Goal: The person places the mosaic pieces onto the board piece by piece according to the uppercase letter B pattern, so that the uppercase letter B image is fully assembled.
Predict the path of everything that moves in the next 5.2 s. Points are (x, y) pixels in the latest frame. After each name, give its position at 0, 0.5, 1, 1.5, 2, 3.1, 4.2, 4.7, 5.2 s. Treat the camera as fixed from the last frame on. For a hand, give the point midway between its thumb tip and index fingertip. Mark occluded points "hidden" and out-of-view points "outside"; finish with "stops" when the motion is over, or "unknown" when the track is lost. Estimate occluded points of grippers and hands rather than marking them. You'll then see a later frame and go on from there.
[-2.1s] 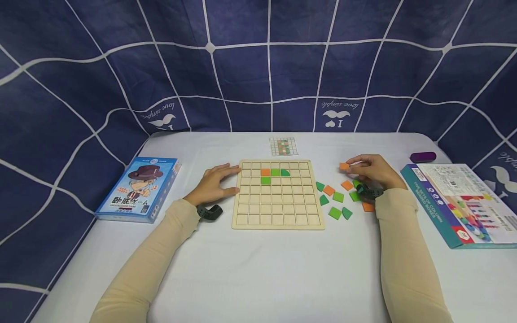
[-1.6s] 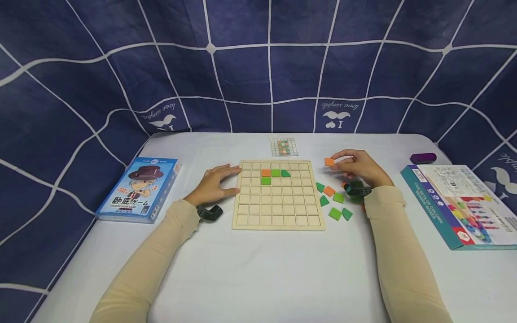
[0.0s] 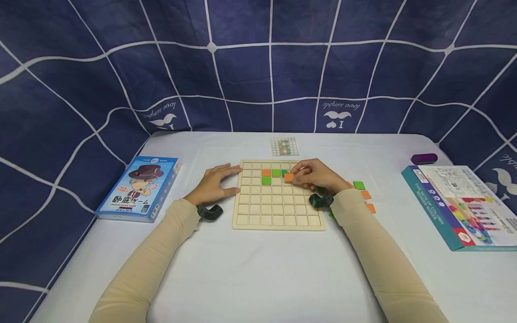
orange square tile: (329, 190) (329, 190) (329, 190) (329, 190) (329, 190) (333, 183) (333, 184) (331, 181) (321, 176)
right hand: (290, 179) (288, 182) (287, 182) (290, 177) (309, 179) (333, 182) (336, 185) (335, 183) (323, 179)

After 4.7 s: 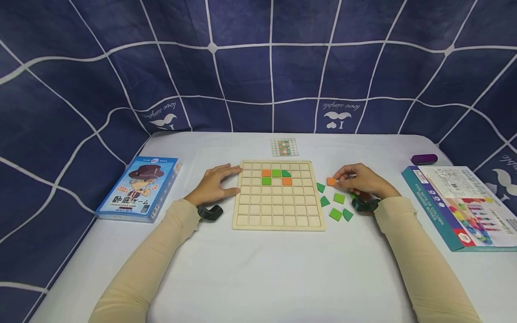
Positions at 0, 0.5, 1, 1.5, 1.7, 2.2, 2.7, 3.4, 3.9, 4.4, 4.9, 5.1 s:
orange square tile: (331, 181) (321, 176) (306, 181) (295, 181) (292, 182) (278, 186) (268, 188) stops
right hand: (335, 184) (323, 179) (308, 184) (296, 185) (292, 186) (279, 189) (269, 191) (267, 192) (270, 189) (294, 175) (325, 177) (332, 178)

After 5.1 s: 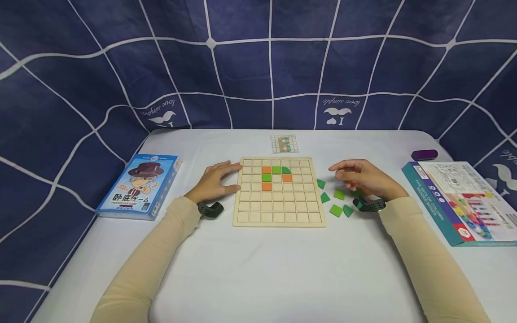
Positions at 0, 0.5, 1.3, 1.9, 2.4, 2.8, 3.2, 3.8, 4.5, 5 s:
light green square tile: (339, 195) (339, 195) (338, 189) (336, 187) (321, 178) (305, 176) (293, 175) (277, 174) (277, 185) (277, 186)
right hand: (332, 175) (342, 194) (340, 192) (339, 188) (324, 181) (307, 178) (294, 177) (278, 177) (278, 188) (278, 188)

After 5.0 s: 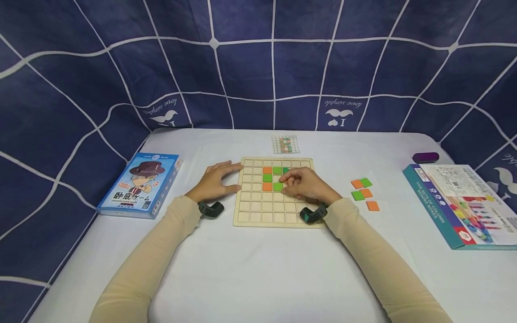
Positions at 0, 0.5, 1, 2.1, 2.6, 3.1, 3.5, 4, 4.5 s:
dark green quarter-circle tile: hidden hidden hidden (321, 183) (322, 180) (324, 178) (327, 175) (322, 175) (308, 177)
right hand: (279, 188) (282, 181) (300, 172) (319, 185) (321, 179) (326, 175) (325, 175) (321, 174) (309, 176)

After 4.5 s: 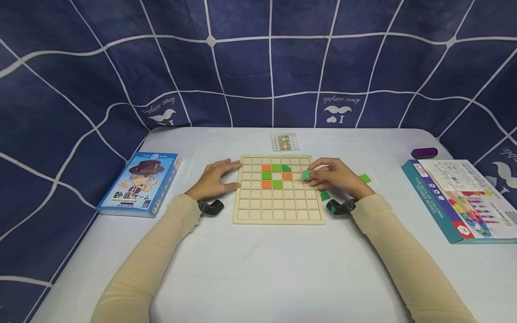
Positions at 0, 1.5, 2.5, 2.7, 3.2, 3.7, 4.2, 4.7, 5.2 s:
dark green quarter-circle tile: (307, 174) (287, 183) stops
light green square tile: (334, 209) (334, 209) (334, 209) (334, 209) (334, 209) (336, 208) (335, 207) (328, 195) (303, 185)
right hand: (309, 173) (286, 183) (306, 181) (316, 186) (336, 209) (336, 211) (338, 211) (330, 199) (305, 187)

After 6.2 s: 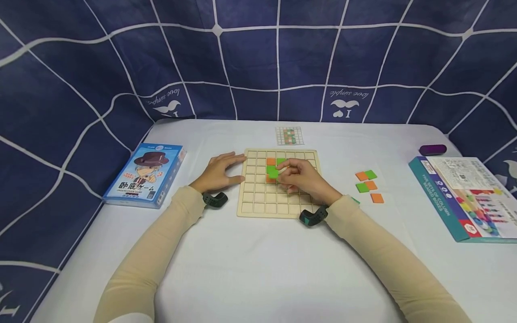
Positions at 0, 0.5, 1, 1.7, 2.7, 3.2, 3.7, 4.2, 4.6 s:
light green square tile: (274, 173) (271, 184) stops
orange square tile: (361, 176) (361, 176) (361, 176) (361, 176) (361, 176) (361, 176) (359, 174) (357, 172) (356, 165)
right hand: (275, 176) (272, 186) (272, 189) (279, 176) (356, 157) (362, 174) (360, 174) (360, 174) (359, 167)

